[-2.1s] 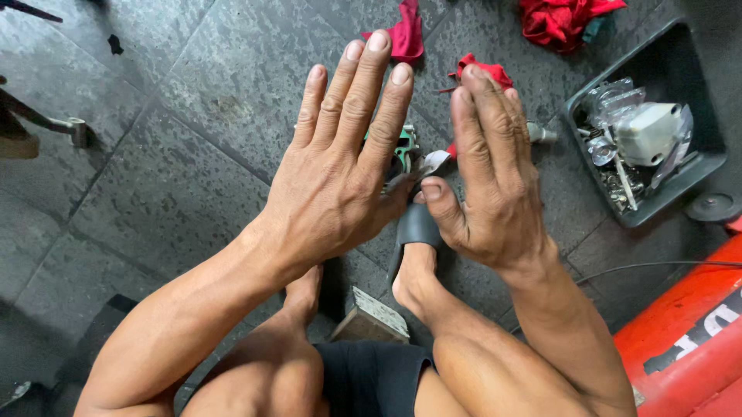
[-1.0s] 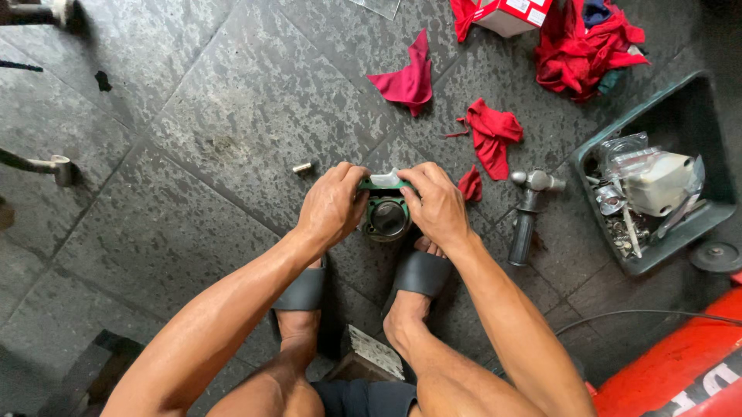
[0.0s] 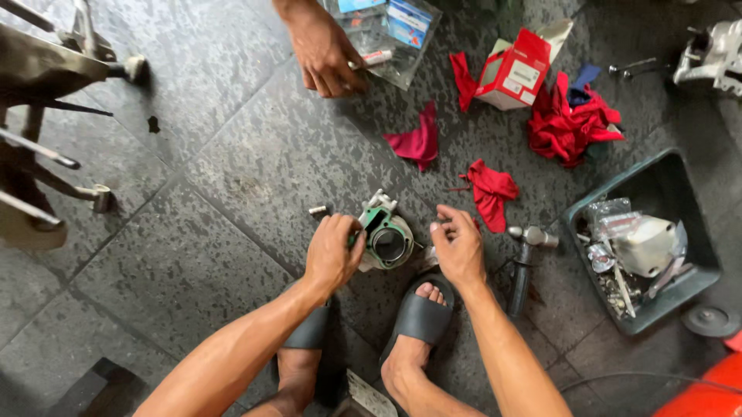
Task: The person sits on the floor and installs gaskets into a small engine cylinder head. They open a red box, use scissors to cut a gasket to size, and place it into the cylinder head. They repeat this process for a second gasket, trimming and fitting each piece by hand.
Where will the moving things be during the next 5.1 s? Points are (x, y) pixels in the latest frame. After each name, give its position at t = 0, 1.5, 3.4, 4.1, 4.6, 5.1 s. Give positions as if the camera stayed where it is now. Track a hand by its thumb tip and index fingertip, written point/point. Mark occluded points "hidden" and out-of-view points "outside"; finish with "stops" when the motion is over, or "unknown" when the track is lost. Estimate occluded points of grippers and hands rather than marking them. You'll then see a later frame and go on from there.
engine cylinder with green gasket: (384, 235) (361, 195) stops
white, green and red sealant tube: hidden (315, 110) (429, 188) stops
small crumpled glue tube: hidden hidden (310, 170) (327, 155) stops
left hand: (369, 230)/(360, 225) (277, 247)/(275, 245) (320, 170)/(313, 159) (327, 195)/(320, 187) (316, 166)/(312, 164) (348, 193)/(342, 191)
right hand: (431, 218)/(435, 199) (318, 114)/(317, 92) outside (383, 205)/(392, 209) (407, 217)/(408, 213) (389, 228)/(388, 217)

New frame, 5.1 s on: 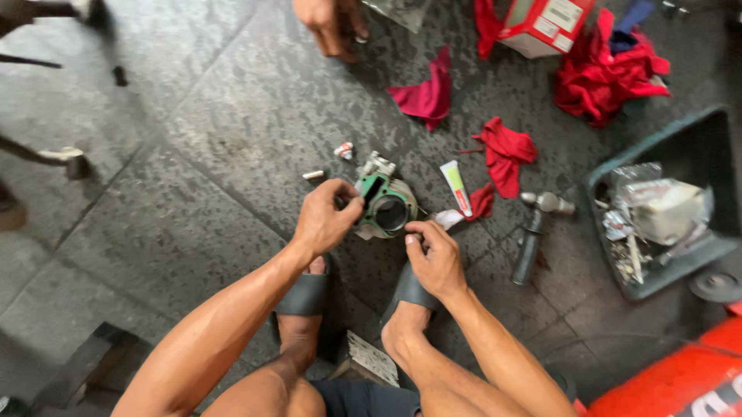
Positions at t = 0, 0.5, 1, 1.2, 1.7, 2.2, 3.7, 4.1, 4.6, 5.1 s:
red cardboard box: (545, 24) (545, 24) (545, 24) (545, 24) outside (502, 111) (425, 283) (397, 323) (357, 347) (342, 339)
dirty white rag: (448, 218) (448, 218) (438, 207) (435, 203) (448, 190) stops
left hand: (365, 196)/(358, 191) (365, 197)/(356, 193) (357, 194)/(355, 189) (346, 177)/(341, 187) (313, 165)/(307, 184) (378, 155)/(373, 129) (405, 283)/(397, 283) (409, 292)/(405, 292) (409, 303)/(406, 311) (376, 292)/(379, 296)
right hand: (409, 233)/(408, 221) (414, 224)/(408, 202) (433, 216)/(438, 207) (444, 196)/(453, 195) outside (517, 123)/(520, 110) (428, 283)/(426, 274) (432, 286)/(422, 285) (421, 310)/(421, 310) (407, 296)/(409, 287)

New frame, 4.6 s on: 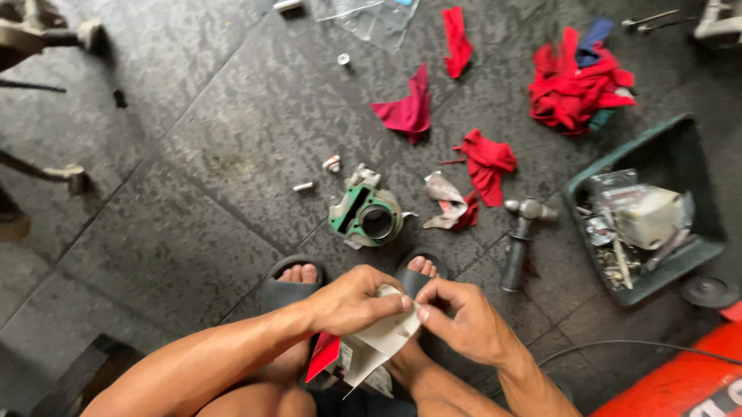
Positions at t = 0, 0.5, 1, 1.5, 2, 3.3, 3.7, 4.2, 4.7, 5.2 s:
red cardboard box: (359, 344) (351, 340) (351, 352) (346, 355) (324, 364) (327, 356) (346, 369) (325, 307) (242, 267) (247, 261)
left hand: (408, 302)/(406, 312) (378, 294)/(380, 299) (389, 299)/(389, 294) (393, 303)/(389, 298) (366, 317)/(364, 316) (373, 328)/(365, 322) (358, 310)/(380, 299) (337, 279)/(344, 276) (264, 232)/(264, 224) (255, 232)/(254, 221)
right hand: (421, 312)/(421, 312) (407, 298)/(409, 289) (401, 294)/(403, 275) (401, 291)/(402, 279) (382, 302)/(380, 297) (381, 312)/(385, 308) (390, 316)/(388, 307) (418, 238)/(416, 238) (401, 162)/(400, 156) (312, 157)/(324, 141)

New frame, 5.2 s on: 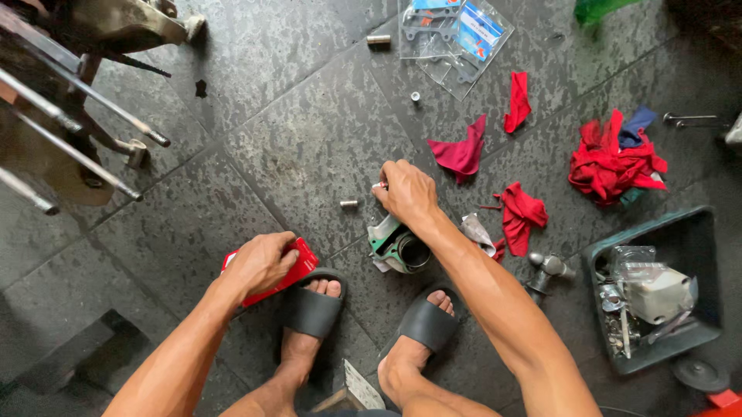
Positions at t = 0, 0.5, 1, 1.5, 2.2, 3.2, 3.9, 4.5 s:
red cardboard box: (276, 270) (262, 257) stops
small crumpled glue tube: (379, 186) (407, 188) (395, 270) (405, 263) (401, 258) (397, 241) stops
left hand: (303, 247)/(299, 236) (304, 237)/(299, 212) (394, 264)/(404, 269) (395, 268)/(399, 257) (391, 264)/(397, 251) (368, 247)/(371, 241) stops
right hand: (368, 187)/(381, 175) (403, 187)/(401, 180) (402, 285)/(397, 273) (407, 272)/(406, 258) (398, 260)/(400, 251) (396, 242)/(399, 234) (398, 236)/(403, 232) (395, 236)/(401, 232)

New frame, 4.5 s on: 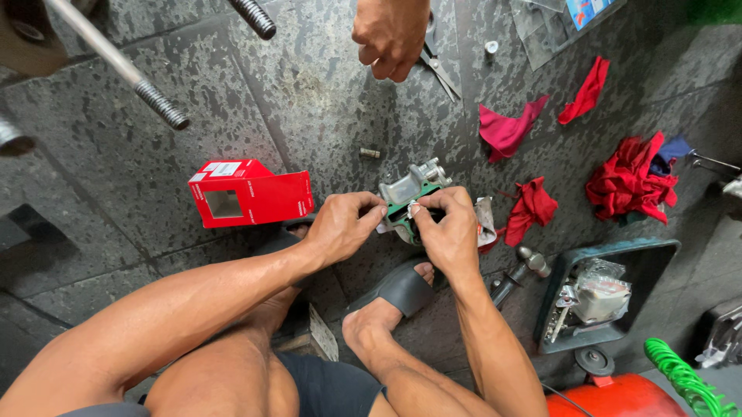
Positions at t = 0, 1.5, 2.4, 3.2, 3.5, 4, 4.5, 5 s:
red cardboard box: (249, 193) (250, 190) (256, 186) (256, 184) (255, 184) (255, 186) (317, 266) (362, 318)
small crumpled glue tube: (413, 208) (484, 191) (418, 208) (420, 203) (421, 203) (471, 177) (499, 181) (499, 181)
left hand: (381, 209)/(382, 205) (306, 219)/(295, 170) (304, 209)/(300, 143) (304, 206)/(302, 140) (302, 207)/(299, 140) (303, 212)/(296, 142) (360, 321)/(369, 256) (395, 384)/(422, 333)
right hand: (416, 207)/(422, 204) (485, 183)/(489, 178) (421, 209)/(430, 205) (424, 202)/(438, 202) (423, 202)/(437, 201) (474, 175)/(481, 167) (537, 237)/(537, 227) (545, 277)/(552, 257)

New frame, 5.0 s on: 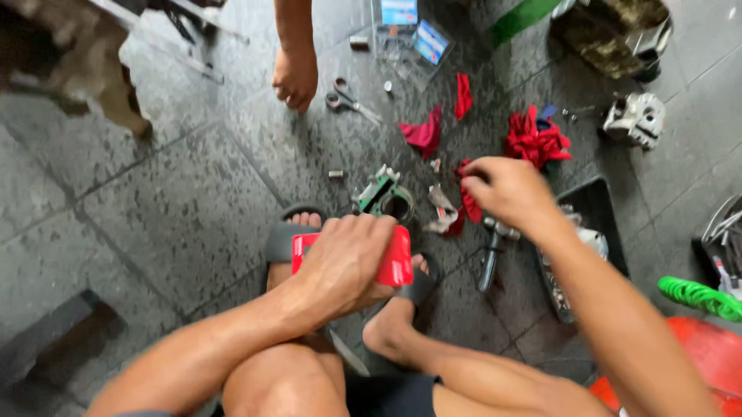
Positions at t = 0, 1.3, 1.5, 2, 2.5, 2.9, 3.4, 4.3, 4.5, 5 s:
red cardboard box: (352, 257) (275, 188) (277, 191) (286, 237) (288, 250) stops
black-handled scissors: (352, 104) (344, 113) (341, 123) (332, 264) (336, 297) (332, 289) (332, 291) (329, 289) (329, 286) (324, 278)
left hand: (386, 280)/(384, 221) (308, 201)/(271, 164) (308, 204)/(272, 169) (296, 223)/(295, 222) (301, 240)/(298, 240) (301, 243)/(303, 242) (299, 242)/(298, 241) (299, 243)/(295, 243) (301, 241)/(295, 242) (301, 235)/(298, 240)
right hand: (466, 180)/(467, 169) (339, 118)/(351, 117) (336, 128)/(343, 133) (338, 277)/(333, 276) (343, 317)/(344, 300) (339, 304)/(341, 297) (335, 310)/(342, 299) (330, 309)/(336, 298) (330, 300)/(337, 296) (322, 296)/(326, 288)

